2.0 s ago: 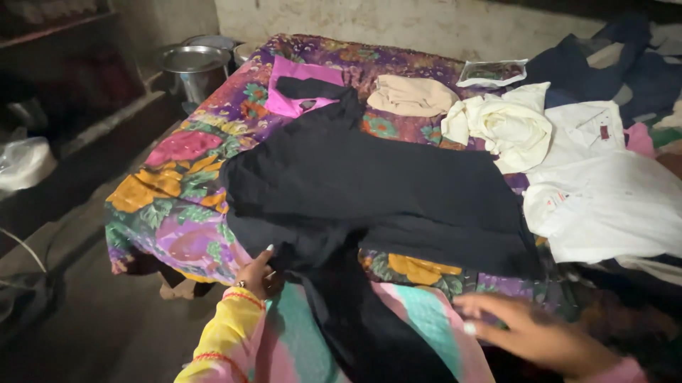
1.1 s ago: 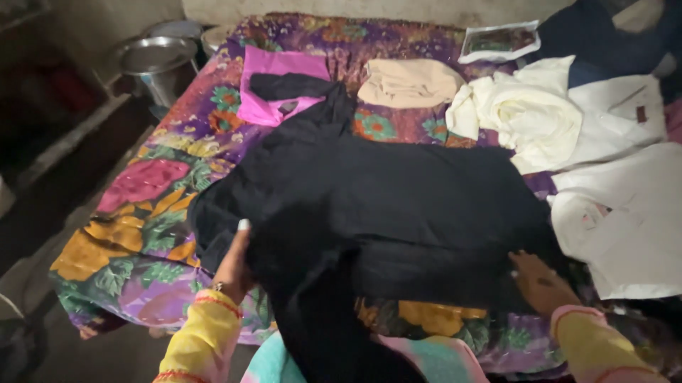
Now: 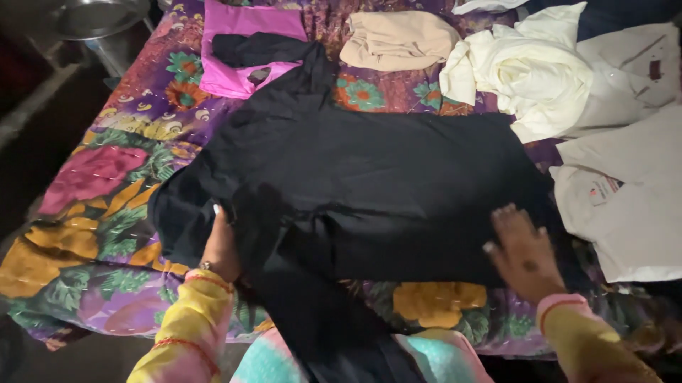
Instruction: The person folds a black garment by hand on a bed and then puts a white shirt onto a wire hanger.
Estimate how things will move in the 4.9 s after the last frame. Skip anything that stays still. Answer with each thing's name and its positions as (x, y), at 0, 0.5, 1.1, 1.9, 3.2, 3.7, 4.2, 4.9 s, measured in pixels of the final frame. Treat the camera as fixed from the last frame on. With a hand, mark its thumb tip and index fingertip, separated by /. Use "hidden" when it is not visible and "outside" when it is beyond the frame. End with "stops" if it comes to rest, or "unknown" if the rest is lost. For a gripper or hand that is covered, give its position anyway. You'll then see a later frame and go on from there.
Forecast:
black long-sleeved garment: (368, 191) (372, 200) (373, 225) (368, 214) (357, 188) (352, 190) (358, 188) (351, 189)
left hand: (220, 207)/(252, 205) (250, 257)/(251, 262) (250, 290)/(257, 293) (247, 230)/(258, 231) (304, 202)/(312, 213) (286, 209)/(309, 207) (299, 206)/(321, 200) (303, 207)/(328, 189)
right hand: (495, 246)/(503, 215) outside outside (594, 301)/(591, 283) (535, 232)/(553, 223) (525, 246)/(538, 242) (558, 224)/(575, 225) (543, 232)/(558, 223)

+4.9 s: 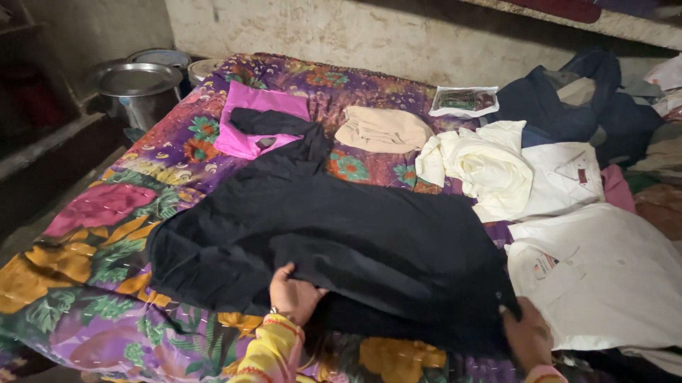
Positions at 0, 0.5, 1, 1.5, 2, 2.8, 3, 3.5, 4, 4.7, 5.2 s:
black long-sleeved garment: (336, 250) (347, 252) (339, 246) (345, 248) (346, 256) (353, 252) (352, 255) (351, 252) (353, 252) (343, 252) (337, 253)
left hand: (291, 260)/(315, 247) (267, 246)/(290, 241) (248, 272)/(268, 271) (264, 290)/(246, 288) (285, 325)/(289, 312) (236, 301)/(238, 280) (243, 309)/(243, 287) (340, 306)/(325, 270) (310, 288)/(290, 256) (296, 284)/(280, 252) (294, 283)/(274, 251)
right hand: (503, 309)/(517, 302) (542, 237)/(549, 240) (529, 306)/(538, 296) (419, 344)/(417, 302) (471, 359)/(465, 345) (531, 365)/(523, 346) (525, 355)/(521, 343) (405, 311)/(425, 284) (455, 313)/(479, 292) (431, 304)/(450, 280) (475, 312)/(500, 291)

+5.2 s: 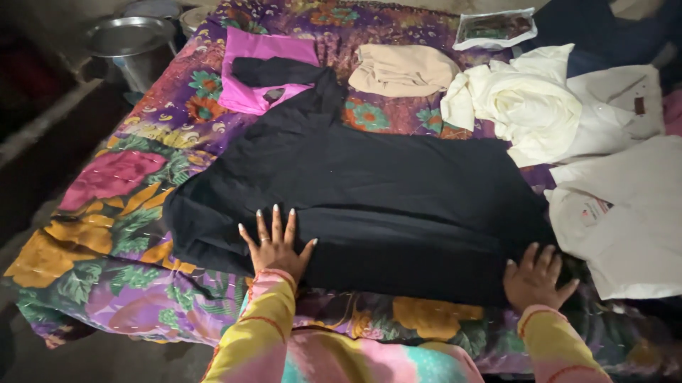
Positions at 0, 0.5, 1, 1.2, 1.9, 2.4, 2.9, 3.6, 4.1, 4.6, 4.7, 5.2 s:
left hand: (314, 241)/(291, 208) (316, 243)/(291, 209) (314, 244)/(290, 211) (314, 244)/(291, 210) (328, 250)/(308, 218) (278, 261)/(259, 226) (271, 252)/(250, 222) (292, 256)/(275, 223) (294, 257)/(278, 221) (298, 164)/(280, 168) (288, 143)/(276, 144) (281, 120)/(264, 120)
right hand: (506, 260)/(534, 238) (343, 259)/(355, 228) (462, 257)/(487, 234) (482, 263)/(511, 242) (486, 262)/(512, 241) (482, 262)/(506, 242) (483, 260)/(507, 241) (438, 257)/(451, 231) (434, 261)/(449, 232) (459, 191)/(460, 184) (466, 181)/(465, 171) (475, 158)/(465, 138)

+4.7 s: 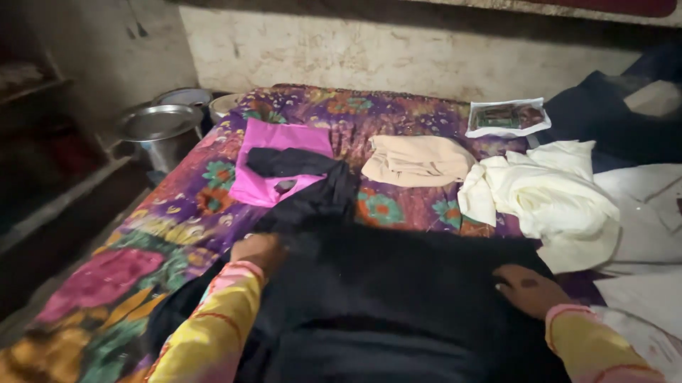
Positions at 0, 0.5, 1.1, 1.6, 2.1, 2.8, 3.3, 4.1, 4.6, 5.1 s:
black long-sleeved garment: (368, 311) (361, 319) (370, 332) (373, 349) (373, 358) (378, 363) (380, 365) (379, 368) (378, 365) (379, 372)
left hand: (288, 250)/(276, 249) (285, 218)/(267, 216) (251, 217)/(249, 222) (235, 299)/(224, 300) (219, 334)/(210, 327) (263, 378)/(259, 364) outside/(269, 370) (341, 345)/(360, 322) (337, 367)/(340, 354) (351, 382)/(350, 364)
right hand: (499, 290)/(497, 276) (507, 259)/(492, 235) (529, 264)/(527, 258) (566, 333)/(553, 326) (573, 374)/(552, 356) outside/(485, 370) outside (488, 377)/(473, 340) outside/(530, 360) (564, 344)/(599, 347)

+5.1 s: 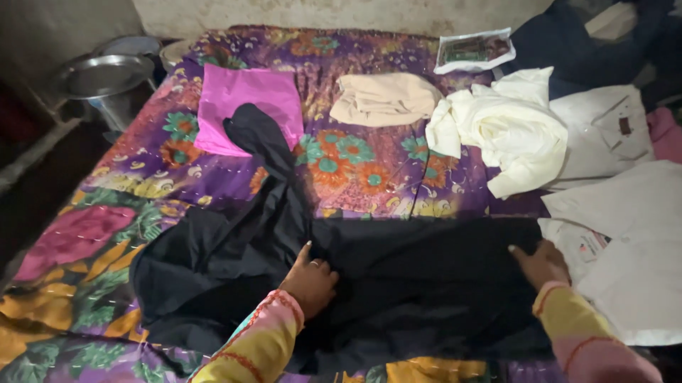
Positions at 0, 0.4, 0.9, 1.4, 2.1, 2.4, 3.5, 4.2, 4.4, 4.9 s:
black long-sleeved garment: (357, 289) (352, 285) (350, 283) (351, 276) (347, 275) (356, 281) (350, 290) (348, 276) (344, 277) (332, 272)
left hand: (331, 291)/(329, 278) (337, 294)/(333, 273) (325, 295)/(338, 268) (327, 285)/(333, 265) (330, 287)/(336, 265) (330, 287)/(335, 267) (269, 233)/(265, 213) (234, 235)/(230, 239) (232, 235)/(231, 239) (228, 237)/(231, 242)
right hand: (509, 249)/(537, 249) (522, 238)/(531, 234) (512, 252)/(515, 234) (498, 245)/(499, 240) (666, 240)/outside (475, 274)/(480, 233) (448, 263)/(470, 241) (451, 252)/(470, 236) (405, 196)/(411, 186) (286, 168)/(294, 165)

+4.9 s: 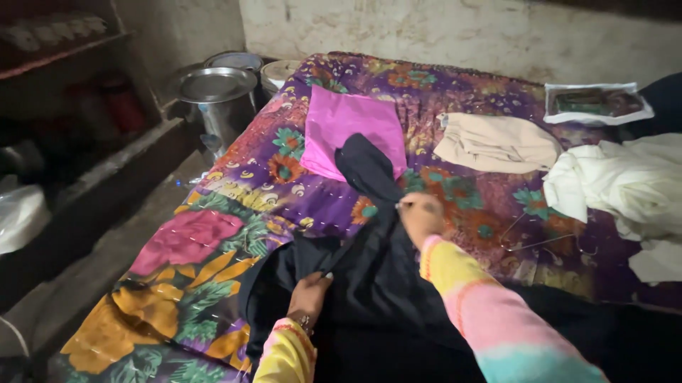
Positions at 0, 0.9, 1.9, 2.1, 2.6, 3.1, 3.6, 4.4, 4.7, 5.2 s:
black long-sleeved garment: (442, 340) (440, 332) (452, 341) (453, 343) (475, 362) (479, 364) (486, 368) (481, 368) (481, 364) (489, 370)
left hand: (330, 275)/(328, 279) (335, 279)/(332, 279) (342, 281)/(338, 283) (346, 284)/(337, 290) (348, 301)/(336, 288) (334, 361)/(347, 347) (316, 348)/(331, 326) (317, 342)/(318, 331) (316, 339)/(318, 328) (316, 329)/(316, 321)
right hand: (397, 209)/(404, 207) (413, 207)/(416, 197) (535, 226)/(539, 225) (541, 228)/(556, 227) outside (614, 379)/(622, 335) (655, 366)/(652, 344) (639, 342)/(652, 328) (625, 345)/(629, 338) (660, 338)/(680, 332)

